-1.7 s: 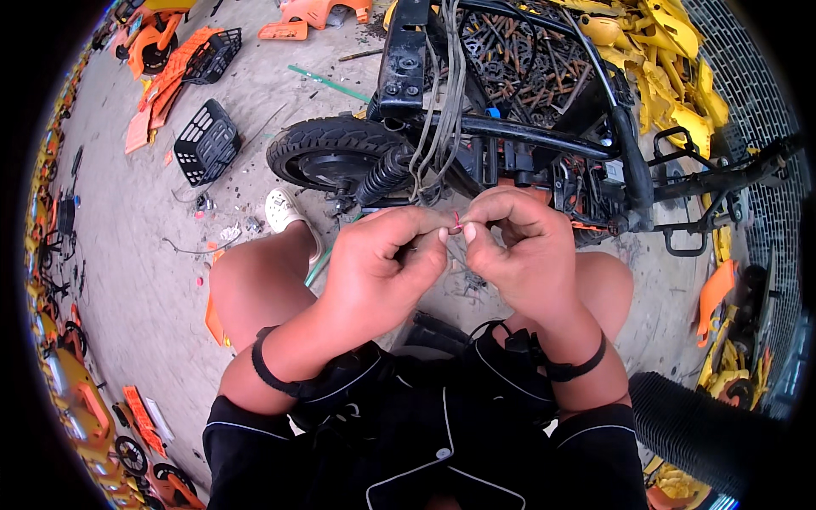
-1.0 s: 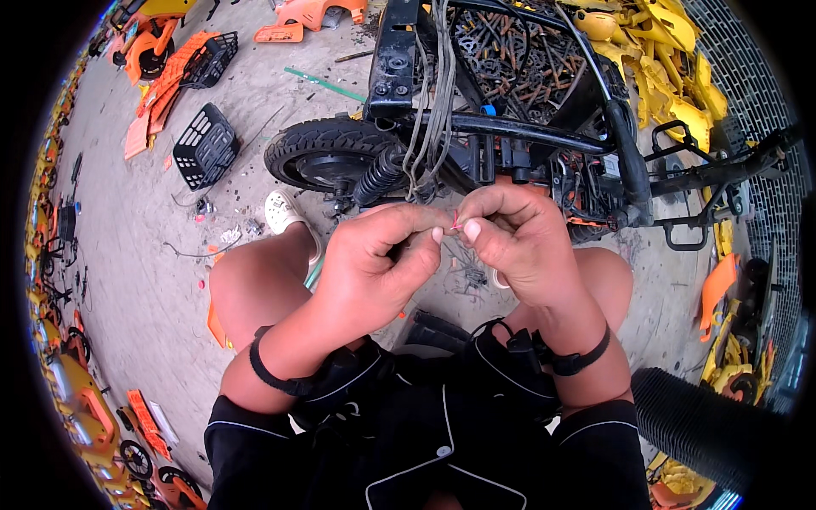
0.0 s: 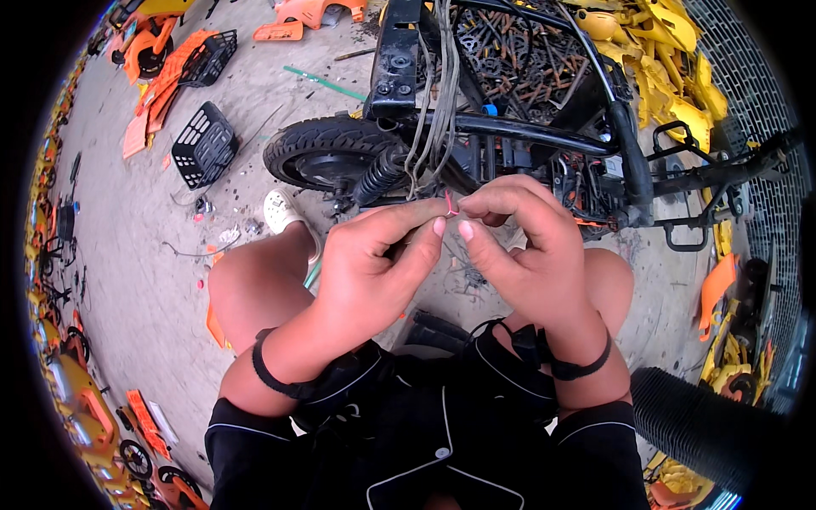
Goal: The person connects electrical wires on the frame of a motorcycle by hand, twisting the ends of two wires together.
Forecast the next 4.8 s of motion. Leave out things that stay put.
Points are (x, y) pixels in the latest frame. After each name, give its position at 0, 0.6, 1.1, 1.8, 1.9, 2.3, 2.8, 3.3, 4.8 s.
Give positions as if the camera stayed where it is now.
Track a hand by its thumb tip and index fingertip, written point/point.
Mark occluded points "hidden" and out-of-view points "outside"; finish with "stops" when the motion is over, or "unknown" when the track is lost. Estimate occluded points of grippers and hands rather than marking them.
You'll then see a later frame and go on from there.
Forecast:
left hand: (439, 232)/(447, 203) (442, 228)/(449, 200) (434, 231)/(444, 211) (439, 238)/(451, 219) (439, 238)/(456, 218) (440, 240)/(458, 219) (447, 238)/(448, 209) (442, 230)/(448, 212) (433, 227)/(442, 208)

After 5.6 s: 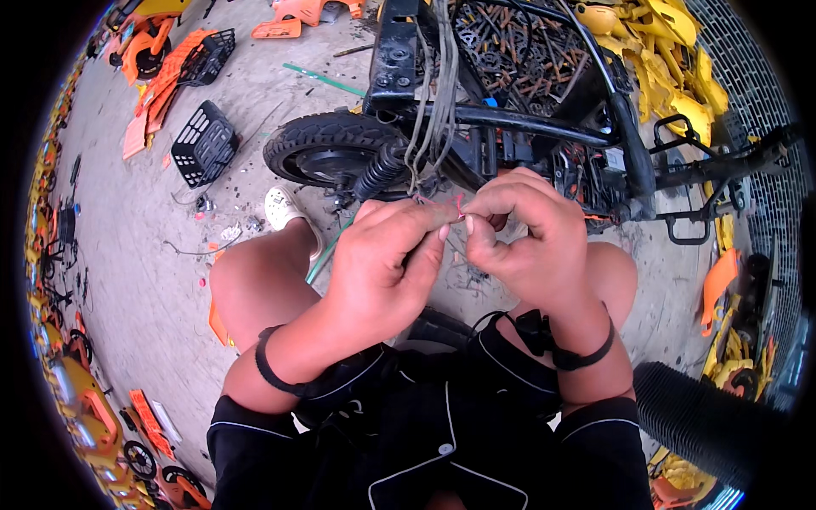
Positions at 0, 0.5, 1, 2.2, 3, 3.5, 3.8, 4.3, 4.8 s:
thin red electrical wire: (460, 212) (470, 236) (464, 228) (450, 202) (449, 209) (461, 226) (474, 245) (456, 214) (451, 205)
left hand: (439, 235)/(453, 215) (444, 255)/(468, 237) (445, 250)/(462, 232) (443, 225)/(449, 203) (437, 230)/(444, 217) (440, 250)/(453, 229) (446, 261)/(460, 255) (447, 234)/(455, 214) (451, 223)/(455, 207)
right hand: (465, 225)/(471, 211) (476, 243)/(472, 233) (476, 236)/(469, 225) (458, 227)/(462, 198) (454, 231)/(464, 215) (469, 238)/(473, 225) (482, 251)/(474, 243) (465, 223)/(461, 209) (463, 228)/(465, 215)

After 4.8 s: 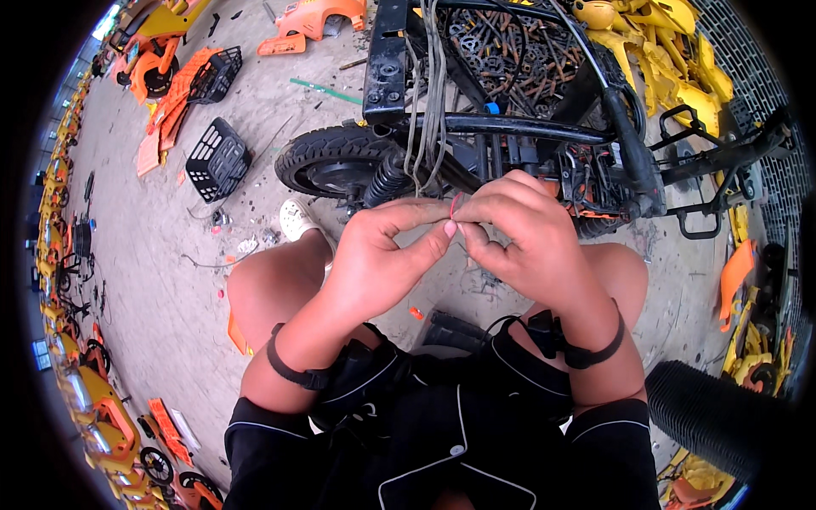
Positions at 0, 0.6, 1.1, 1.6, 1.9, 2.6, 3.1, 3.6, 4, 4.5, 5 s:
thin red electrical wire: (453, 210) (454, 209) (456, 206) (458, 215) (473, 233) (481, 259) (465, 217) (460, 216) (454, 202) stops
left hand: (453, 229)/(457, 213) (451, 220)/(457, 203) (451, 228)/(458, 212) (451, 238)/(459, 218) (457, 252)/(467, 238) (458, 280)/(472, 267) (457, 239)/(464, 215) (453, 238)/(462, 217) (448, 228)/(456, 210) (442, 232)/(451, 211) (443, 236)/(447, 214)
right hand: (465, 233)/(465, 219) (464, 227)/(459, 202) (470, 229)/(463, 207) (465, 228)/(472, 216) (476, 240)/(474, 232) (495, 253)/(480, 253) (476, 234)/(475, 219) (472, 235)/(468, 219) (466, 226)/(465, 205) (471, 228)/(463, 199) (461, 234)/(464, 211)

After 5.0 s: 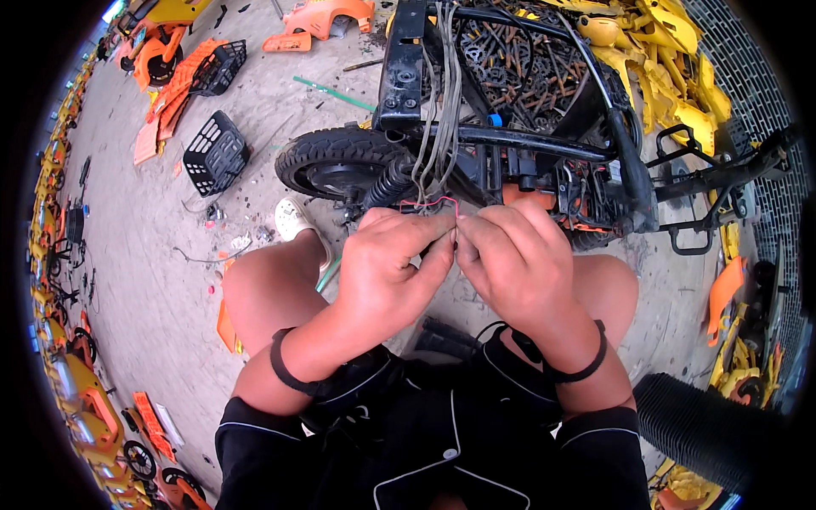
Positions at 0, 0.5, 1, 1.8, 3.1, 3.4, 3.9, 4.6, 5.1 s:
thin red electrical wire: (455, 210) (470, 240) (485, 281) (461, 232) (442, 216) (454, 236) (465, 295) (458, 291) (458, 266)
left hand: (446, 244)/(452, 223) (451, 259)/(462, 241) (458, 298)/(471, 288) (455, 243)/(465, 235) (432, 239)/(438, 224) (438, 256)/(443, 238) (442, 308)/(448, 300) (440, 308)/(450, 304) (447, 274)/(454, 270)
right hand: (464, 243)/(470, 221) (478, 244)/(479, 237) (497, 283)/(483, 276) (472, 239)/(471, 228) (454, 247)/(456, 222) (462, 248)/(465, 232) (476, 298)/(465, 291) (492, 263)/(478, 262) (474, 273)/(466, 234)

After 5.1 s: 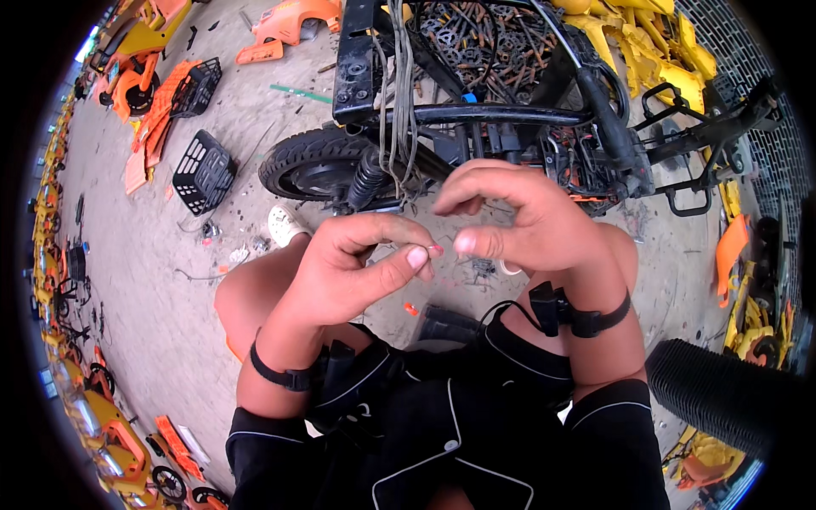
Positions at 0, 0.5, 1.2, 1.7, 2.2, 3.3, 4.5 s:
thin red electrical wire: (435, 250) (438, 212) (443, 183) (432, 180) (440, 193) (450, 206) (445, 205)
left hand: (423, 260)/(431, 255) (422, 232)/(424, 232) (400, 210)/(410, 219) (346, 212)/(349, 222) (330, 241)/(333, 245) (444, 226)/(451, 208) (431, 224)/(453, 221)
right hand: (451, 255)/(440, 216) (454, 206)/(449, 203) (483, 157)/(482, 157) (516, 155)/(521, 158) (547, 157)/(549, 156) (460, 195)/(464, 197) (457, 189)/(452, 180)

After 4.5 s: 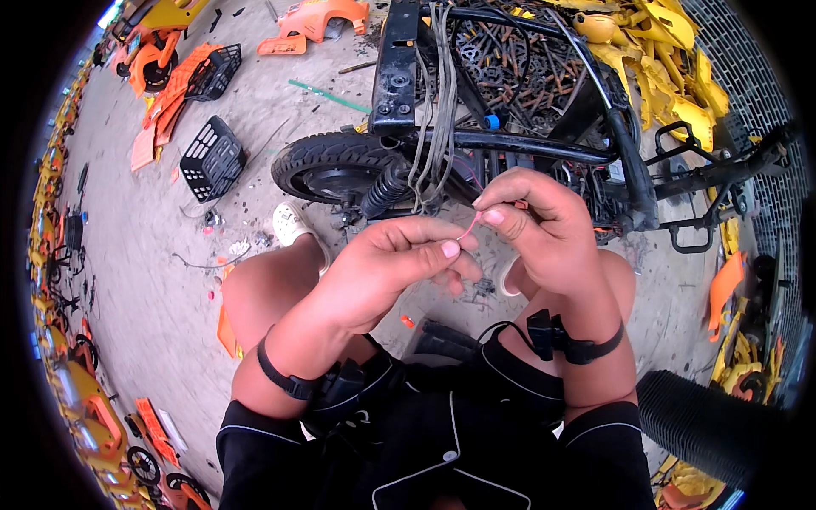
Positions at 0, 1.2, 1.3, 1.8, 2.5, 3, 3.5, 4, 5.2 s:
thin red electrical wire: (469, 228) (467, 218) (467, 221) (464, 214) (448, 216) (443, 211) (441, 208) (446, 210) (440, 214)
left hand: (454, 246)/(474, 245) (447, 236)/(468, 234) (449, 237)/(469, 236) (445, 231)/(467, 223) (433, 219)/(443, 207) (434, 231)/(437, 209) (431, 234)/(437, 210) (434, 235)/(440, 213) (424, 240)/(434, 216)
right hand: (482, 214)/(478, 204) (479, 213)/(475, 199) (485, 214)/(478, 199) (477, 210)/(476, 202) (431, 230)/(432, 212) (452, 226)/(450, 202) (450, 223)/(453, 210) (458, 226)/(457, 206) (452, 232)/(452, 211)

